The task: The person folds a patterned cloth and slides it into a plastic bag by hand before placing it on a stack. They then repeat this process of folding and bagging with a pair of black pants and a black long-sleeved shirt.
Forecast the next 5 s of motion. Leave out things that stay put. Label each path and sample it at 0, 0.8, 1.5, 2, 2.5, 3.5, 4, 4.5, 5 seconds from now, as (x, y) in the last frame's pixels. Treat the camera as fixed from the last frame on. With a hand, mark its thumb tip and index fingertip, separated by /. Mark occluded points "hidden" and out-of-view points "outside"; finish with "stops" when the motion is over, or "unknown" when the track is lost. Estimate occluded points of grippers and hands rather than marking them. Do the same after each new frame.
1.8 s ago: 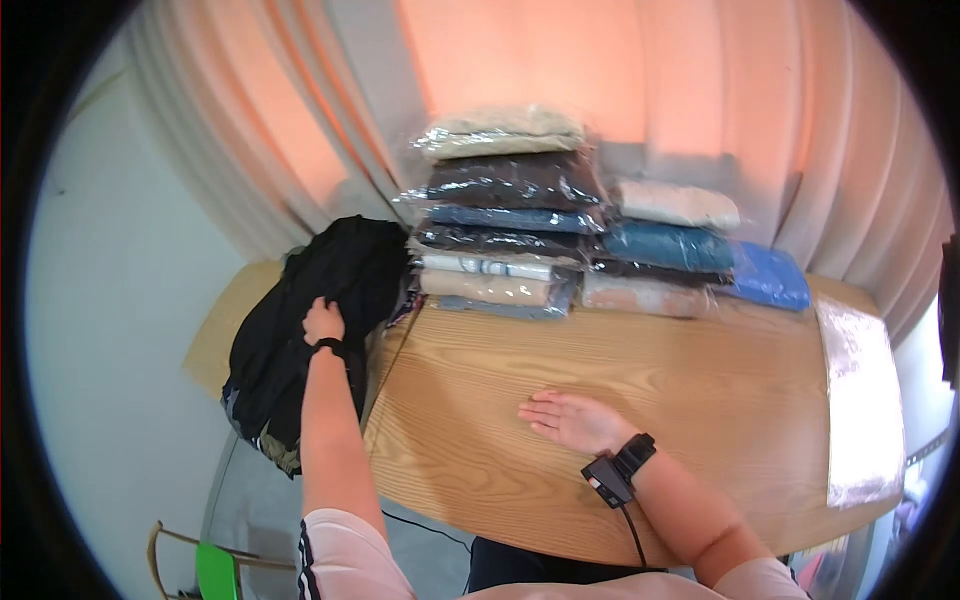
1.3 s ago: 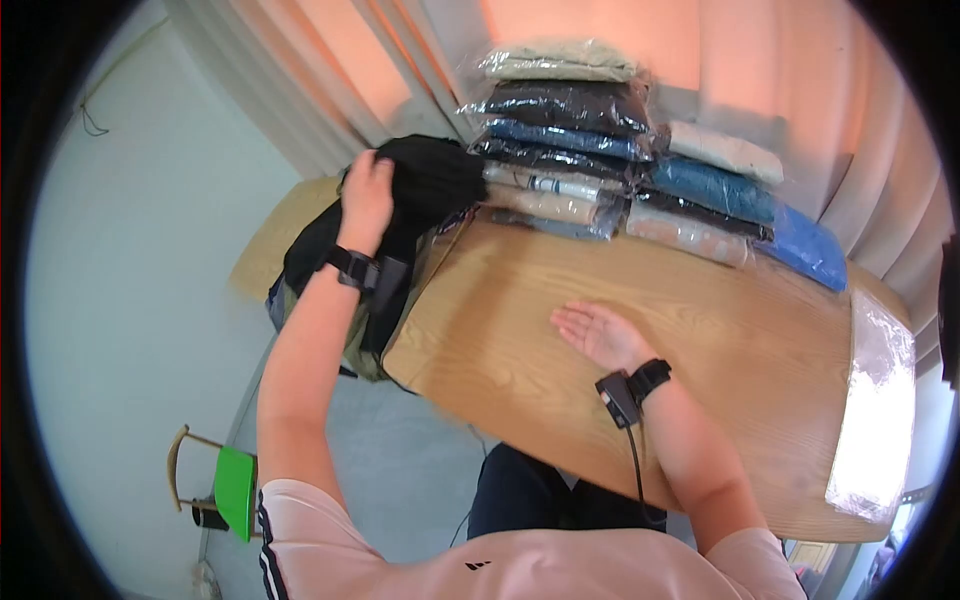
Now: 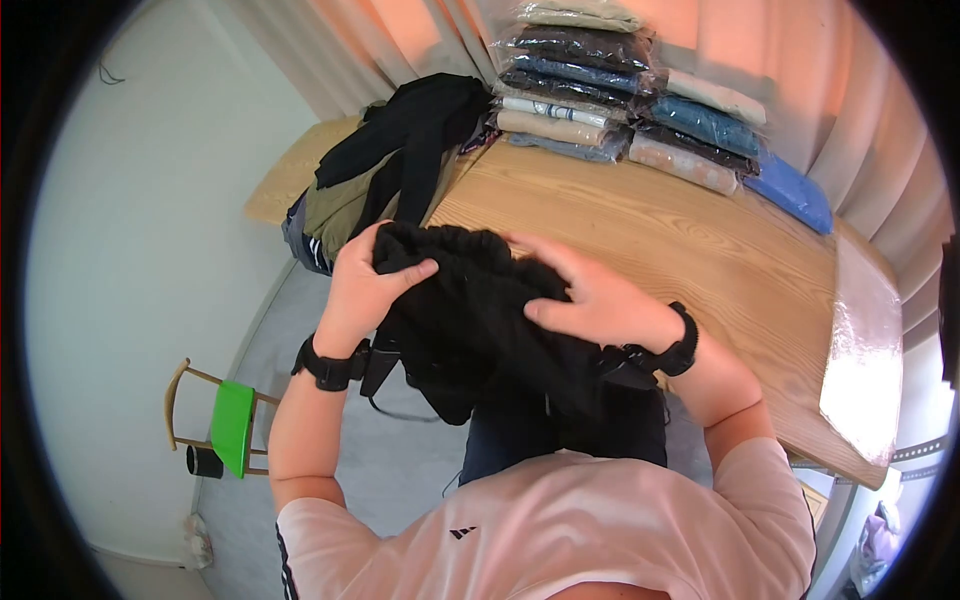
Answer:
black pants: (477, 322) (462, 309) (440, 237) (481, 305) (487, 318) (443, 224) (461, 230) (625, 293) (629, 282)
left hand: (432, 273)/(421, 242) (364, 265)/(363, 219) (371, 156)/(347, 153) (463, 232)/(447, 184) (454, 250)/(441, 150) (336, 7)/outside (239, 20)/(250, 6) (470, 197)/(453, 188) (595, 347)/(610, 297)
right hand: (534, 325)/(504, 243) (571, 251)/(547, 225) (478, 144)/(470, 147) (475, 173)/(453, 171) (490, 274)/(472, 219) (567, 362)/(589, 327) (638, 346)/(645, 340) (773, 316)/(790, 293) (753, 333)/(758, 329)

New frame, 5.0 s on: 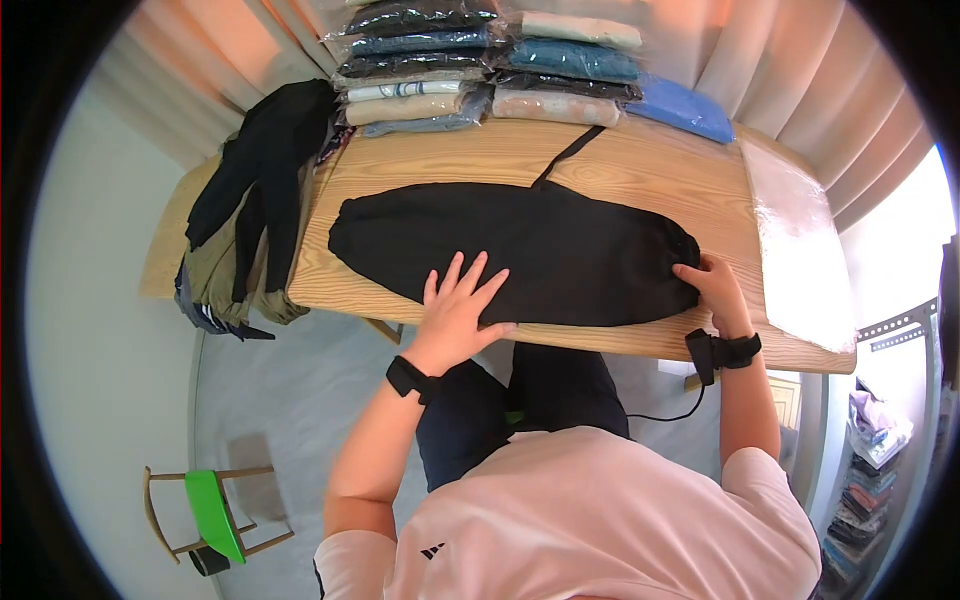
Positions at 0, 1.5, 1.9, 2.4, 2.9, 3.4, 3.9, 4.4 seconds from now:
black pants: (522, 252) (468, 253) (482, 253) (553, 267) (581, 269) (632, 256) (519, 258) (507, 255)
left hand: (507, 331)/(506, 274) (571, 345)/(568, 316) (483, 323)/(482, 317) (491, 264)/(467, 225) (544, 307)/(551, 255) (597, 302)/(595, 236) (416, 290)/(403, 250) (411, 292)/(398, 253)
right hand: (675, 265)/(679, 258) (528, 316)/(509, 268) (534, 344)/(525, 306) (613, 356)/(594, 319) (624, 218)/(623, 165) (757, 256)/(747, 232) (725, 277)/(734, 263) (632, 270)/(647, 239)

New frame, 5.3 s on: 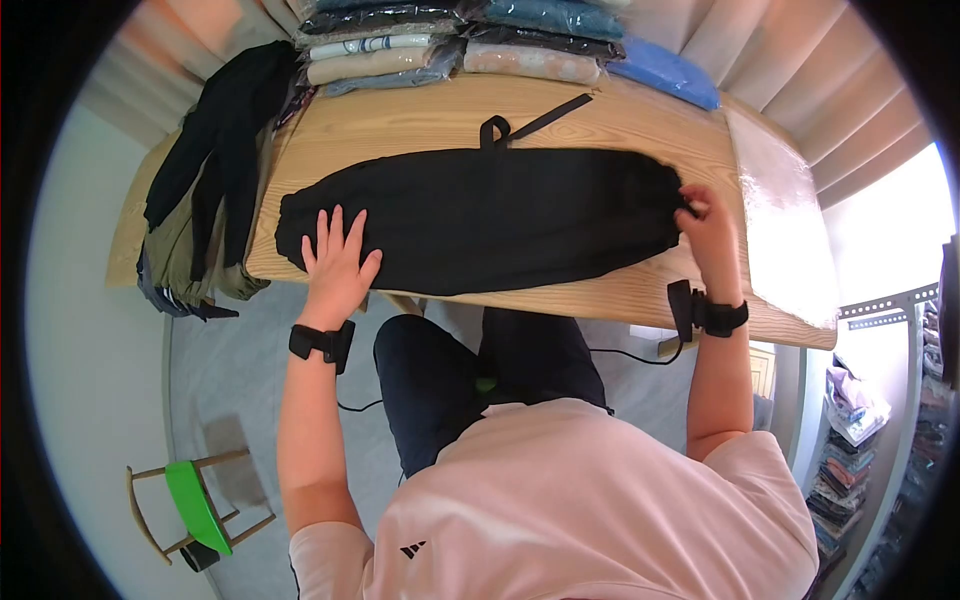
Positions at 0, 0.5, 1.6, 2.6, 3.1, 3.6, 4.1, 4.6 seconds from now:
black pants: (483, 217) (478, 216) (460, 226) (494, 223) (495, 225) (486, 228) stops
left hand: (374, 255)/(360, 213) (550, 294)/(548, 237) (561, 331)/(554, 313) (559, 314)/(565, 246) (556, 312)/(567, 253) (573, 320)/(560, 237) (533, 309)/(528, 267) (523, 316)/(513, 276)
right hand: (681, 211)/(687, 188) (660, 225)/(664, 217) (535, 272)/(519, 237) (615, 257)/(615, 226) (614, 265)/(623, 230) (583, 279)/(607, 208) (583, 229)/(594, 180) (504, 264)/(506, 210)

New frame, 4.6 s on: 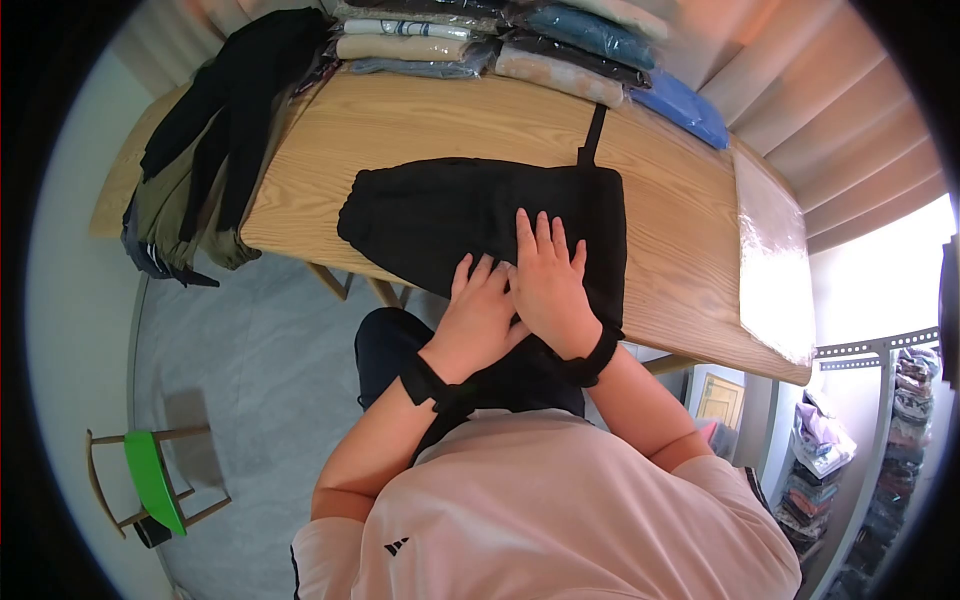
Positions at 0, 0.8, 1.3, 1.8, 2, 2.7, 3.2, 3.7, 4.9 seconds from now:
black pants: (492, 228) (492, 228) (496, 228) (517, 210) (568, 205) (552, 213) (493, 217) (547, 225) (561, 211)
left hand: (529, 321)/(523, 281) (520, 315)/(521, 266) (400, 225)/(365, 193) (448, 148)/(423, 138) (610, 257)/(595, 216) (547, 223)/(531, 177) (370, 199)/(392, 179) (455, 175)/(436, 150) (538, 304)/(552, 276)
right hand: (516, 267)/(527, 214) (536, 277)/(540, 224) (523, 297)/(519, 250) (515, 288)/(515, 241) (513, 283)/(522, 244) (511, 286)/(526, 236) (521, 243)/(533, 207) (697, 213)/(677, 190) (541, 253)/(542, 216)

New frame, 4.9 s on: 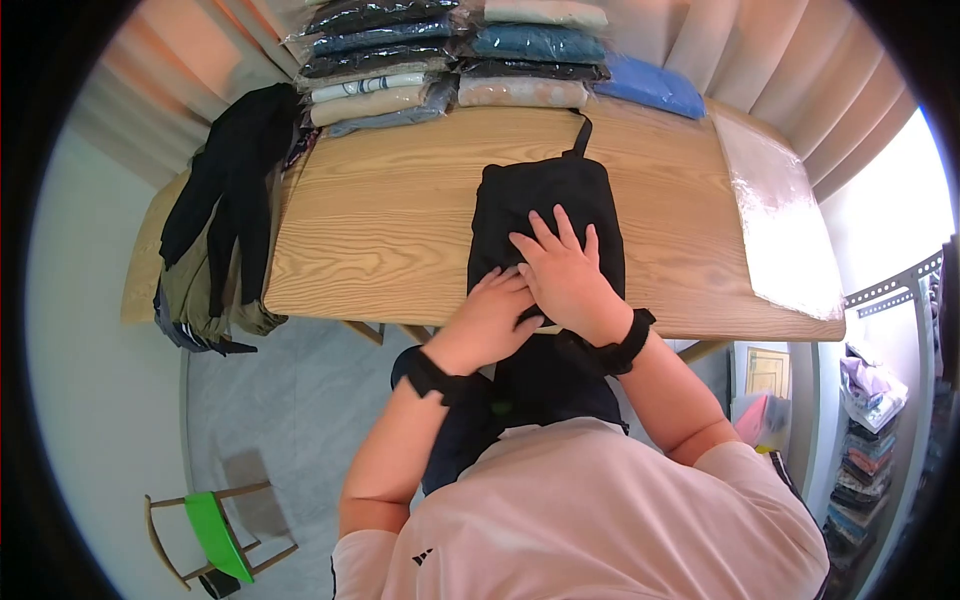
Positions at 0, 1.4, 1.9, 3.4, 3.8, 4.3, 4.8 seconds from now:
black pants: (546, 225) (546, 235) (564, 232) (587, 227) (587, 227) (579, 228) (627, 240)
clear plastic bag: hidden hidden hidden (686, 138) (565, 199) (444, 229) (414, 224)
left hand: (534, 320)/(543, 291) (562, 329)/(573, 274) (586, 334)/(599, 278) (508, 259)/(520, 227) (443, 255)/(440, 225) (347, 286)/(335, 264) (355, 294)/(344, 273)
right hand: (528, 272)/(522, 237) (637, 231)/(595, 222) (667, 246)/(661, 233) (616, 233)/(612, 239) (488, 325)/(492, 330) (666, 238)/(660, 248) (692, 225)/(681, 225)

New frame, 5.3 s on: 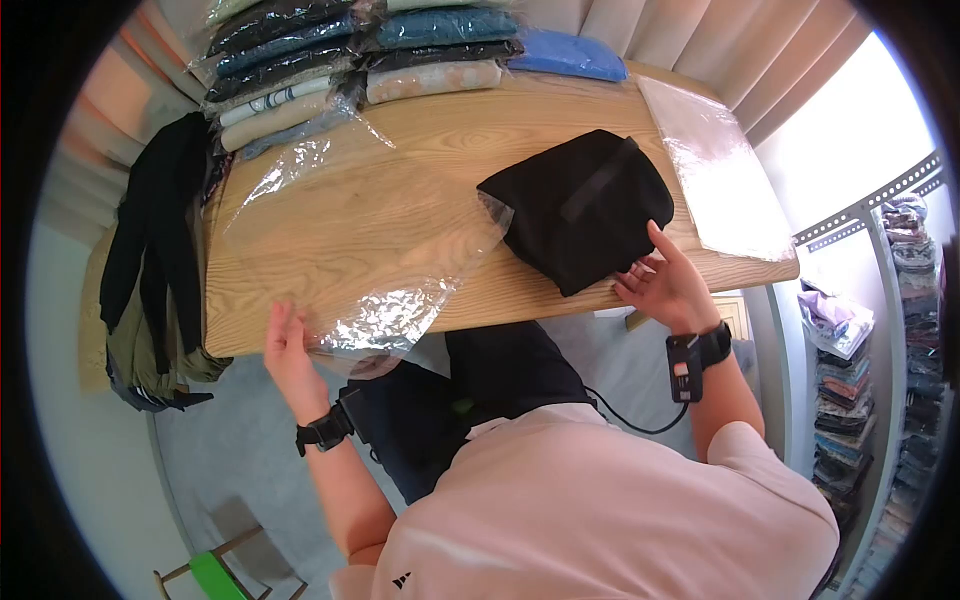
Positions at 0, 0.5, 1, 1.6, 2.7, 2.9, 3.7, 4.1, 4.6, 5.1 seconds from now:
black pants: (579, 207) (580, 185) (645, 183) (554, 283) (454, 263) (440, 271) (361, 227) (333, 212) (355, 230) (357, 242)
clear plastic bag: (367, 232) (346, 251) (354, 237) (353, 251) (335, 240) (351, 249) (332, 230) (312, 223) (323, 234) (323, 248)
left hand: (294, 318)/(278, 300) (383, 349)/(366, 313) (406, 330)/(383, 292) (396, 333)/(384, 281) (380, 344)/(387, 284) (469, 408)/(483, 389) (484, 344)/(435, 304) (479, 350)/(438, 321) (403, 336)/(372, 274) (418, 358)/(420, 296)
right hand: (650, 225)/(634, 254) (635, 187)/(615, 183) (700, 213)/(664, 197) (632, 264)/(587, 262) (504, 248)/(477, 250) (500, 252)/(469, 255) (403, 216)/(374, 220) (363, 207)/(352, 215) (398, 245)/(386, 256) (400, 244)/(390, 264)

